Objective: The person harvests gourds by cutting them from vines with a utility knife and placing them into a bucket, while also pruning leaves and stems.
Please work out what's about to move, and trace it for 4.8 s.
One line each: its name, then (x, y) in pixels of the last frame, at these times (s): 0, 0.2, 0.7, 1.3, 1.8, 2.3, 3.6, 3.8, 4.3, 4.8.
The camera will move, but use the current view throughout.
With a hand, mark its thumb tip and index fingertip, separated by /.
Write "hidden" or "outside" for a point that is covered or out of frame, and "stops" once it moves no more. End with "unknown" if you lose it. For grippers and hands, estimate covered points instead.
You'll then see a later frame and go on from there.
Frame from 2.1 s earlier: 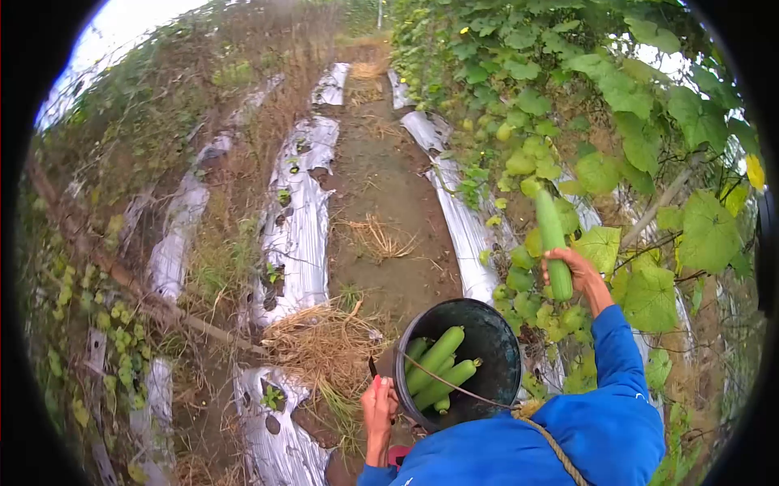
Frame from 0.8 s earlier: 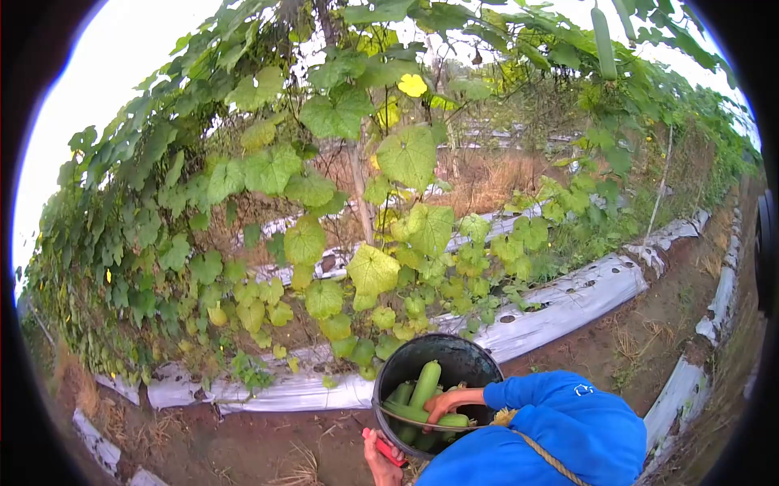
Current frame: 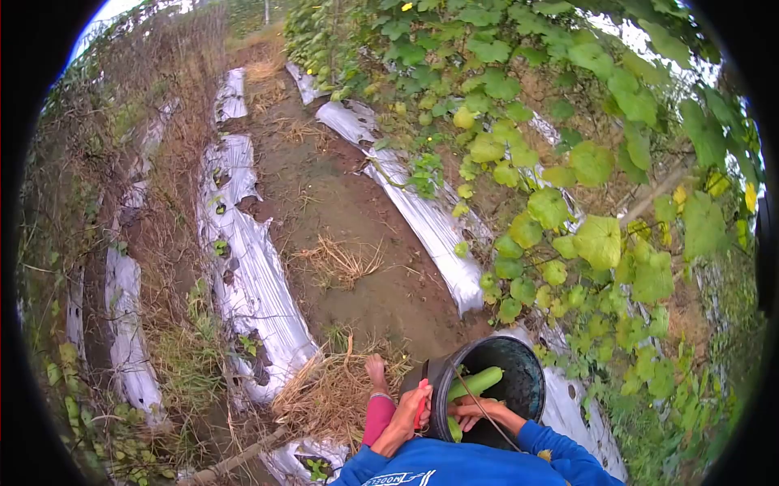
red utility knife: (424, 399) (399, 336) (343, 197) (305, 130) (289, 97) (257, 103) (235, 92) (239, 99) (243, 92) (236, 64)
long green gourd: (454, 428) (439, 378) (383, 236) hidden hidden hidden hidden hidden hidden hidden
black bucket with rope strap: (484, 389) (473, 350) (433, 250) (376, 178) (373, 153) (353, 149) (315, 98) (313, 90) (304, 79) (296, 69)
left hand: (428, 387)/(429, 400) (403, 323)/(404, 340) (344, 187)/(348, 203) (304, 122)/(309, 128) (291, 91)/(292, 98) (258, 99)/(260, 102) (236, 90)/(237, 92) (241, 98)/(242, 100) (241, 91)/(246, 92) (237, 63)/(237, 65)
right hand: (447, 408)/(451, 416) (424, 366)/(424, 372) (370, 217)/(367, 233) (343, 97)/(346, 107) (354, 75)/(353, 83) (341, 77)/(335, 83) (301, 45)/(299, 48) (299, 38)/(297, 42) (287, 35)/(286, 38) (282, 30)/(281, 33)

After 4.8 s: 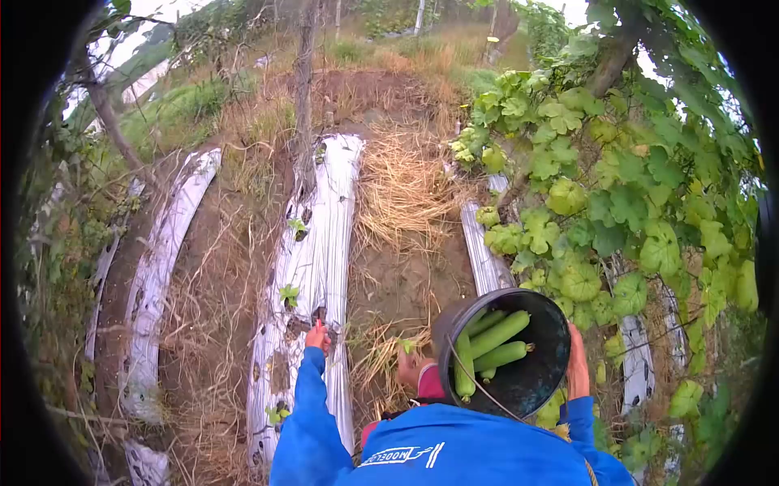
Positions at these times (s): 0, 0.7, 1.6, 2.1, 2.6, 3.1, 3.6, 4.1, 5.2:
red utility knife: (319, 326) (329, 296) (353, 139) (359, 136) (353, 113) (351, 99) (355, 99) (342, 73) (388, 29)
black bucket with rope strap: (505, 354) (448, 159) (435, 86) (429, 69) (417, 49) (411, 40) (402, 42) (392, 37) (411, 2)
left hand: (324, 326)/(325, 331) (335, 296)/(338, 300) (355, 137)/(355, 142) (362, 135)/(362, 139) (356, 113)/(356, 115) (354, 99)/(353, 101) (358, 98)/(358, 100) (344, 73)/(344, 75) (388, 30)/(387, 30)
right hand: (569, 323)/(556, 321) (499, 165)/(490, 168) (475, 95)/(471, 99) (461, 78)/(456, 80) (449, 66)/(445, 68) (437, 55)/(433, 57) (424, 45)/(421, 48) (419, 41)/(415, 44) (429, 33)/(426, 34)

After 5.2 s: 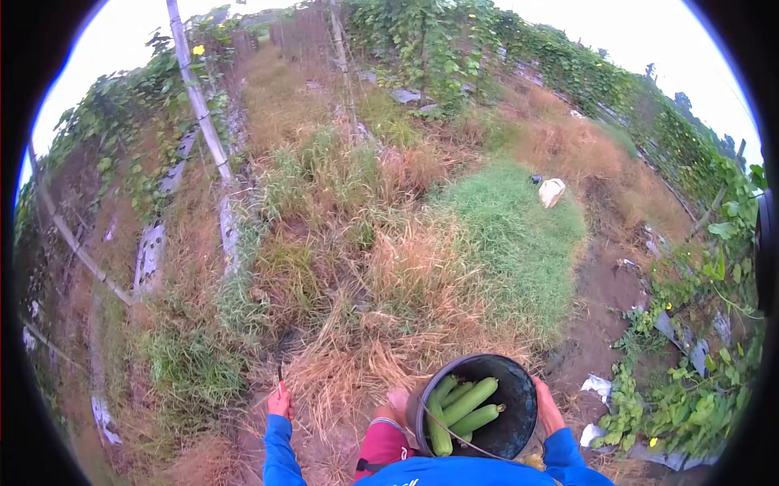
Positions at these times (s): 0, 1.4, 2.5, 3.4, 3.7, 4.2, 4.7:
red utility knife: (281, 386) (640, 194) hidden hidden hidden hidden (718, 92)
black bucket with rope strap: (476, 408) (639, 281) stops
left hand: (287, 390)/(288, 396) (643, 201)/(636, 203) unknown
right hand: (531, 377)/(517, 380) (728, 264)/(725, 262) unknown

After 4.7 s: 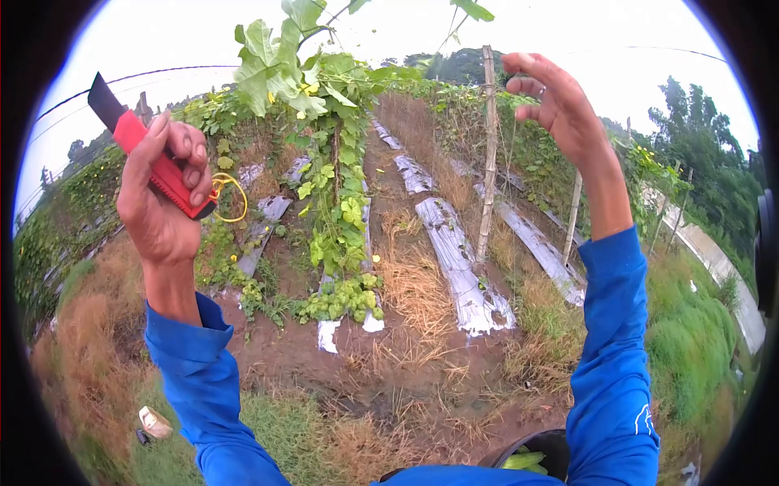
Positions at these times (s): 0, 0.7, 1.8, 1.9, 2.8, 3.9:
red utility knife: (152, 158) (447, 330) (574, 396) (590, 394) (622, 381) (653, 354)
black bucket with rope strap: (533, 457) (533, 457) outside outside (693, 439) (704, 408)
left hand: (155, 125)/(173, 149) (454, 339)/(450, 344) (575, 399)/(569, 403) (591, 398)/(584, 401) (625, 389)/(622, 389) (654, 357)/(652, 359)
right hand: (544, 60)/(513, 63) (605, 429)/(602, 437) outside outside (699, 437)/(694, 445) (718, 404)/(715, 410)

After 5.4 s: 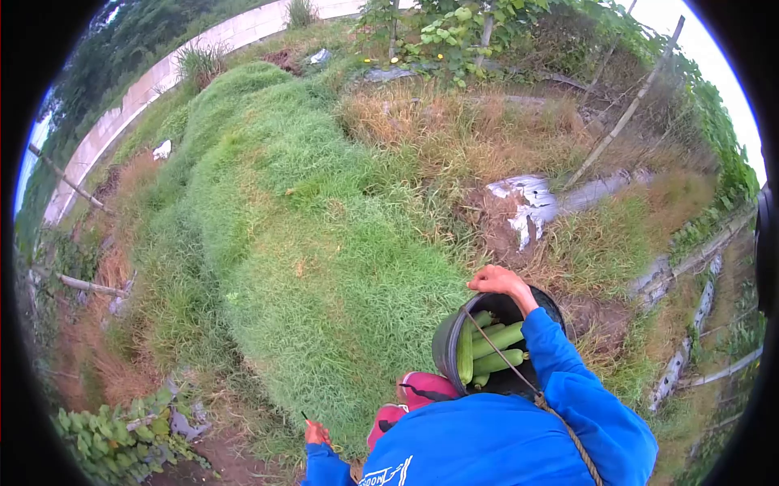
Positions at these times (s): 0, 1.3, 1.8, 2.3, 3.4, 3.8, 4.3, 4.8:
red utility knife: (309, 423) (201, 240) (202, 213) (186, 137) (207, 113) (228, 88) (264, 63) (298, 53)
black bucket with rope strap: (499, 343) (294, 147) (260, 104) (249, 88) (250, 65) (250, 62) (256, 70) (277, 66)
left hand: (315, 422)/(319, 425) (204, 238)/(207, 240) (206, 210)/(209, 213) (187, 136)/(188, 139) (209, 113)/(209, 116) (228, 88)/(228, 90) (263, 63)/(263, 66) (297, 53)/(297, 55)
right hand: (470, 286)/(477, 287) (293, 115)/(302, 119) (260, 85)/(269, 87) (257, 67)/(263, 71) (263, 51)/(266, 55) (266, 48)/(268, 52) (274, 60)/(273, 64) (294, 56)/(293, 60)

